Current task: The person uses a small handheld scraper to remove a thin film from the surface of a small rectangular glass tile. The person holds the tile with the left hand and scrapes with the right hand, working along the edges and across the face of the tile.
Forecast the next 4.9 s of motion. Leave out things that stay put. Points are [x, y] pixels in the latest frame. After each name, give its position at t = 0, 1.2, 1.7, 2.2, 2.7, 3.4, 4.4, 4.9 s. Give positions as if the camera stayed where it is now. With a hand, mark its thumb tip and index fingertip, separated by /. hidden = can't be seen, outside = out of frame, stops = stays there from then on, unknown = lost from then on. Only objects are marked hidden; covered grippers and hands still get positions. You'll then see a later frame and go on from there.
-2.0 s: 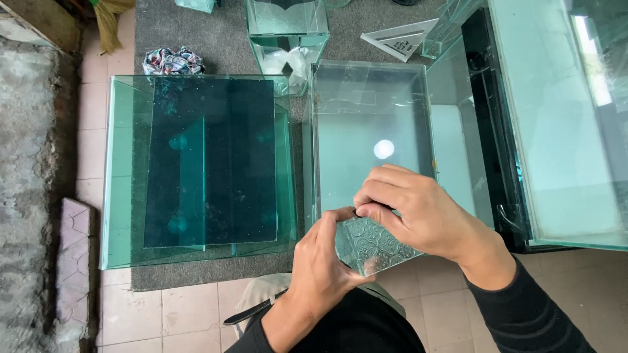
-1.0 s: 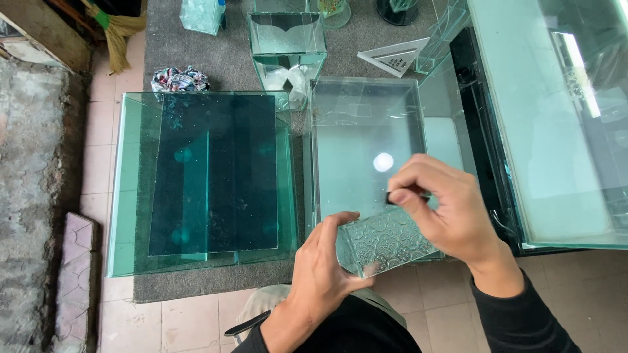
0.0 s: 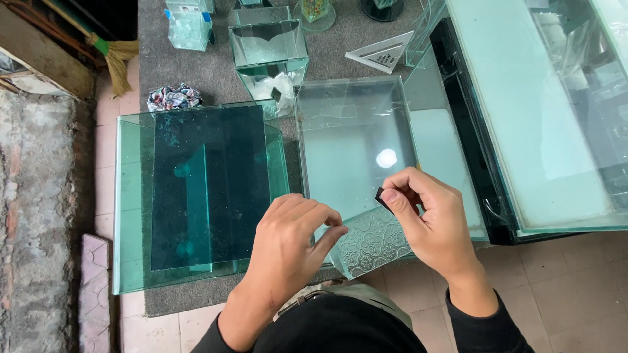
small patterned glass tile: [383, 235] [383, 235] [383, 235] [383, 235] [383, 235] [369, 241] [354, 249] [351, 251]
small black scraper blade: [384, 200] [383, 193] [386, 190] [389, 187] [379, 194] [342, 218] hidden hidden
left hand: [344, 228]/[334, 229] [356, 221]/[361, 211] [354, 211]/[357, 220] [346, 216]/[352, 218] [277, 273]/[262, 262] [353, 276]/[335, 220] stops
right hand: [386, 189]/[385, 203] [388, 183]/[385, 198] [390, 181]/[387, 194] [393, 176]/[389, 192] [382, 184]/[381, 196] [347, 211]/[350, 223] [341, 216]/[343, 227] [340, 219]/[341, 232]

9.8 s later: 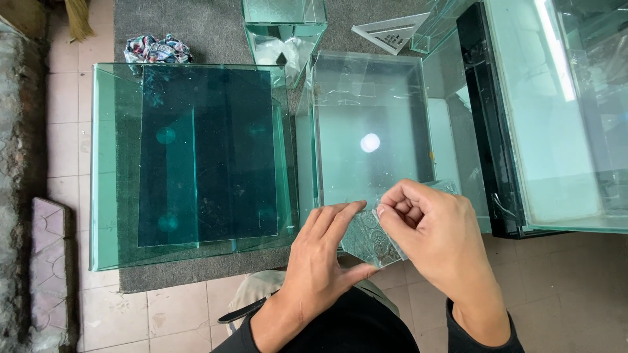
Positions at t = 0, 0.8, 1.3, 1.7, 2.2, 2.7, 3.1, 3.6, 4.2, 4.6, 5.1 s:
small patterned glass tile: [381, 236] [382, 236] [398, 230] stops
small black scraper blade: [389, 234] [391, 236] [421, 213] [417, 211] [420, 211] [416, 212] [417, 212] [418, 211] [403, 223] [384, 202] [372, 207]
left hand: [380, 267]/[361, 204] [379, 267]/[361, 204] [372, 229]/[369, 212] [371, 203]/[364, 214] [342, 185]/[329, 207] [367, 217]/[365, 216] [345, 192]/[345, 207] [342, 217]/[378, 213] [395, 298]/[365, 206] [380, 264]/[362, 208] [380, 265]/[362, 208]
right hand: [385, 211]/[386, 223] [385, 211]/[388, 225] [418, 186]/[418, 202] [417, 186]/[414, 201] [420, 185]/[416, 201] [418, 185]/[414, 200] [417, 189]/[412, 200] [419, 185]/[415, 200] [396, 204]/[397, 217] [383, 197]/[380, 201] [372, 201]/[369, 203]

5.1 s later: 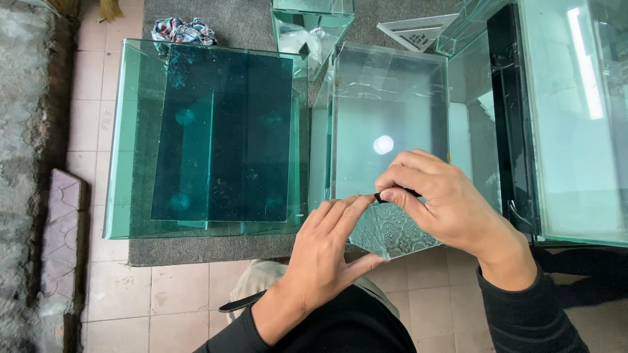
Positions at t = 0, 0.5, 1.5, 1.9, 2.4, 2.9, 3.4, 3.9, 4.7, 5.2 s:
small patterned glass tile: [406, 227] [407, 228] [418, 228] [422, 228] [425, 227] [423, 230] [428, 226] stops
small black scraper blade: [383, 197] [383, 196] [385, 196] [387, 196] [392, 194] [387, 196] [400, 195] [396, 188] [388, 196] [392, 195]
right hand: [384, 191]/[380, 193] [385, 191]/[381, 195] [384, 189]/[381, 198] [386, 191]/[382, 198] [394, 188]/[392, 196] [388, 193]/[384, 199] [401, 191]/[398, 196] [395, 183]/[396, 191] [389, 190]/[386, 197] [392, 190]/[393, 198]

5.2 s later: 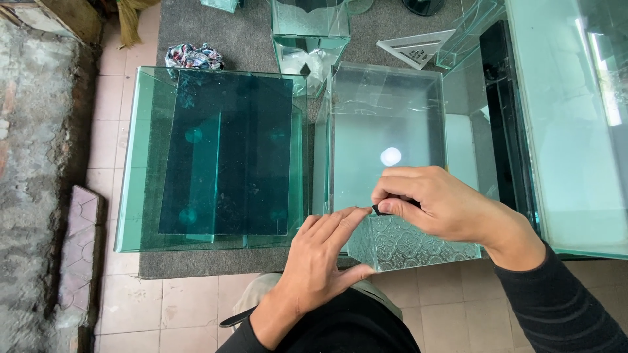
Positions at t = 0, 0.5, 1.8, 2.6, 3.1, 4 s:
small black scraper blade: [381, 209] [397, 207] [397, 203] [399, 209] [400, 208] [394, 204]
right hand: [380, 204]/[382, 212] [397, 202]/[397, 214] [398, 200]/[400, 212] [400, 203]/[404, 215] [400, 202]/[399, 208] [395, 198]/[395, 205]

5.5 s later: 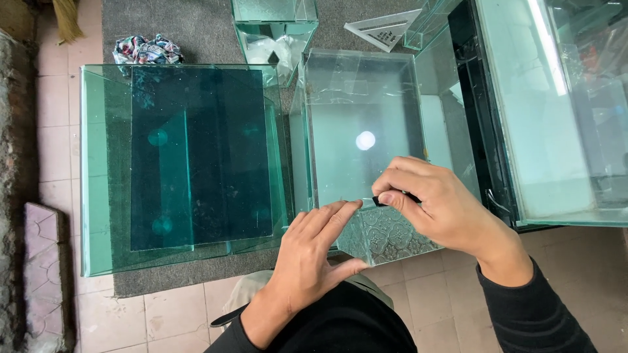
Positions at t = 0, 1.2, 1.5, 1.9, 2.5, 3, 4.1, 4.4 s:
small patterned glass tile: [402, 233] [421, 230] stops
small black scraper blade: [380, 200] [415, 164] [414, 160] [413, 160] [405, 195] [398, 199] [418, 196] [398, 199]
left hand: [373, 264]/[358, 203] [408, 281]/[408, 214] [404, 251]/[386, 223] [414, 261]/[395, 234] [399, 255]/[373, 204] [418, 264]/[380, 204] stops
right hand: [382, 194]/[378, 200] [419, 153]/[417, 169] [419, 151]/[418, 167] [418, 151]/[418, 166] [404, 190]/[405, 201] [400, 195]/[399, 204] [420, 191]/[420, 199] [399, 194]/[400, 201]

